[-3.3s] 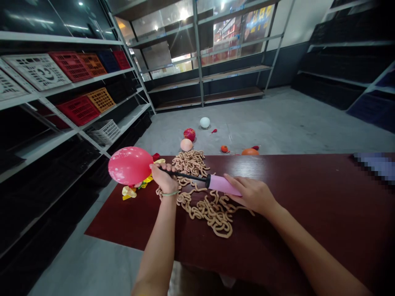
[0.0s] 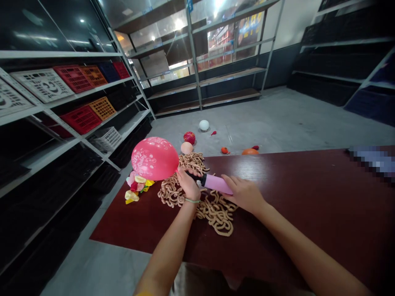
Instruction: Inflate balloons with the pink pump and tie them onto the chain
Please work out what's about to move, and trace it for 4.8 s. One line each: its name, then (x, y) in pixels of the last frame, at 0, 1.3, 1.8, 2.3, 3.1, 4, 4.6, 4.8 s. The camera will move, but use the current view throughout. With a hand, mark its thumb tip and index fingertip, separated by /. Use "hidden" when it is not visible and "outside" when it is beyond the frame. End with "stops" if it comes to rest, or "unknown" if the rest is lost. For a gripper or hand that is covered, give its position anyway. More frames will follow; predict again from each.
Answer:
pink Happy Birthday balloon: (155, 159) (129, 177) (145, 162) (129, 180) (136, 175) (150, 169) (130, 175) (146, 170)
pink hand pump with black nozzle: (210, 182) (220, 178) (211, 182) (219, 178) (219, 179) (215, 182) (227, 175) (220, 178)
left hand: (179, 166)/(186, 171) (162, 165)/(168, 169) (179, 167)/(185, 172) (159, 168)/(166, 171) (157, 169)/(166, 171) (166, 168)/(174, 172) (158, 167)/(167, 170) (162, 170)/(170, 172)
right hand: (223, 191)/(223, 177) (235, 183)/(232, 171) (225, 189)/(222, 175) (236, 182)/(233, 170) (234, 184)/(232, 171) (229, 188)/(228, 175) (243, 179)/(239, 168) (235, 182)/(233, 169)

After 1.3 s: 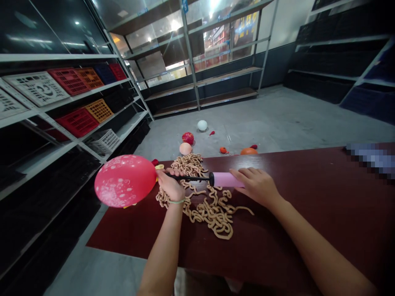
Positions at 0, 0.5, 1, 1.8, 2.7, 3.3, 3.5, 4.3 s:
pink Happy Birthday balloon: (125, 181) (142, 165) (125, 184) (132, 179) (146, 172) (126, 179) (143, 174) (140, 176)
pink hand pump with black nozzle: (218, 179) (209, 184) (217, 179) (217, 181) (213, 183) (225, 176) (218, 179) (214, 180)
left hand: (159, 168)/(165, 171) (176, 169)/(182, 174) (156, 171)/(164, 174) (154, 172)/(163, 174) (163, 171)/(172, 174) (155, 170)/(164, 173) (159, 173)/(168, 175) (160, 173)/(167, 175)
right hand: (234, 184)/(230, 172) (224, 191)/(221, 176) (234, 183)/(231, 171) (233, 185)/(231, 172) (227, 189)/(226, 176) (242, 179)/(238, 169) (233, 183)/(231, 170) (232, 184)/(229, 172)

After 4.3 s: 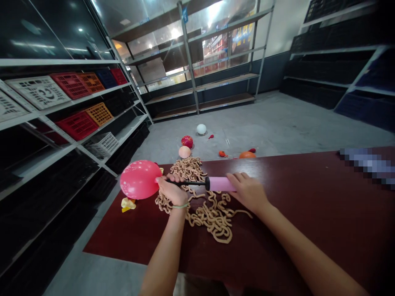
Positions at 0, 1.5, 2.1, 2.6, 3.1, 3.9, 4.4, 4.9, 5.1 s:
pink Happy Birthday balloon: (141, 179) (134, 183) (135, 178) (144, 165) (114, 183) (107, 189) (128, 172) (142, 169) (130, 167)
pink hand pump with black nozzle: (214, 183) (218, 183) (225, 180) (210, 188) (223, 181) (219, 184) (217, 184) (210, 188) (217, 185)
left hand: (160, 176)/(167, 179) (158, 175)/(166, 178) (166, 172)/(174, 176) (173, 170)/(182, 176) (154, 171)/(164, 175) (155, 171)/(165, 175) (162, 170)/(172, 175) (171, 172)/(180, 177) (165, 172)/(174, 176)
right hand: (231, 187)/(229, 175) (232, 186)/(231, 175) (240, 182)/(236, 172) (224, 196)/(222, 186) (238, 186)/(235, 176) (233, 189)/(231, 178) (232, 190)/(229, 178) (225, 195)/(223, 182) (231, 191)/(229, 178)

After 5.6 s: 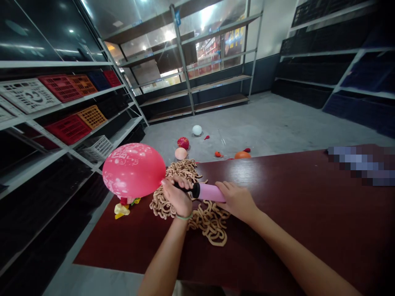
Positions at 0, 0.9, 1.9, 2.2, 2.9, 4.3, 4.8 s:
pink Happy Birthday balloon: (134, 170) (119, 175) (103, 187) (123, 166) (193, 148) (232, 159) (246, 157)
pink hand pump with black nozzle: (203, 192) (208, 189) (217, 179) (206, 193) (201, 192) (197, 186) (197, 186)
left hand: (163, 177)/(173, 182) (159, 178)/(169, 182) (143, 179)/(152, 181) (155, 173)/(164, 178) (194, 174)/(200, 188) (220, 189)/(219, 198) (224, 188)/(226, 194)
right hand: (218, 199)/(216, 185) (222, 194)/(219, 182) (228, 190)/(222, 173) (219, 200)/(210, 184) (215, 193)/(208, 182) (224, 186)/(218, 182) (231, 184)/(225, 181)

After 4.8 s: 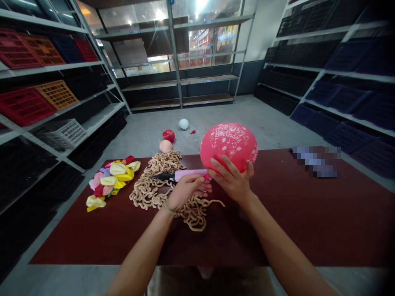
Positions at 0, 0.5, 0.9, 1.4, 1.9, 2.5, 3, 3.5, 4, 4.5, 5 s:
pink Happy Birthday balloon: (229, 149) (231, 149) (233, 146) (189, 143) (193, 148) (194, 148) (197, 152) (194, 150) (202, 154) (190, 152) (185, 151)
short piece of beige cord: hidden hidden hidden (203, 188) (205, 192) (196, 190) (197, 183) (191, 173) (158, 150) (165, 156) (172, 162)
left hand: (206, 177)/(208, 183) (204, 178)/(203, 185) (204, 176)/(203, 181) (170, 162)/(172, 163) (175, 164)/(177, 166) stops
right hand: (213, 174)/(208, 171) (215, 174)/(208, 170) (215, 175)/(207, 170) (209, 183)/(205, 181) (209, 188)/(207, 188) (205, 168)/(200, 170) (199, 164)/(201, 168) (193, 165)/(195, 169) (164, 139)/(165, 141) unknown

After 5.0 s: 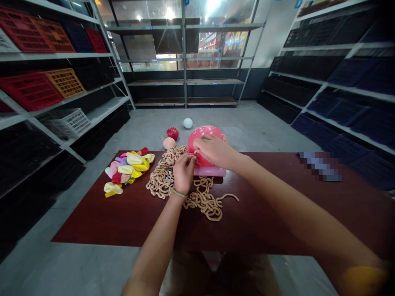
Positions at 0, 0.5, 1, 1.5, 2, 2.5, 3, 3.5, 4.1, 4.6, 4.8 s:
pink Happy Birthday balloon: (207, 146) (207, 146) (206, 146) (198, 146) (198, 146) (205, 146) (210, 146) (214, 150) (213, 141) (209, 142) (211, 144)
short piece of beige cord: (196, 155) (194, 160) (195, 159) (202, 154) (201, 156) (204, 160) (200, 164) (198, 159) (202, 155) (200, 160) (205, 163)
left hand: (195, 157)/(198, 158) (192, 155)/(193, 157) (191, 154)/(191, 158) (193, 156)/(195, 154) (195, 164)/(200, 158) (205, 164)/(204, 169) (207, 166)/(202, 172) (196, 157)/(201, 167) (196, 155)/(198, 159) (203, 159)/(201, 161) (207, 164)/(207, 164)
right hand: (197, 150)/(197, 152) (198, 162)/(198, 160) (200, 165)/(198, 163) (210, 156)/(215, 162) (206, 154)/(208, 157) (204, 154)/(211, 157) (193, 156)/(206, 161) unknown

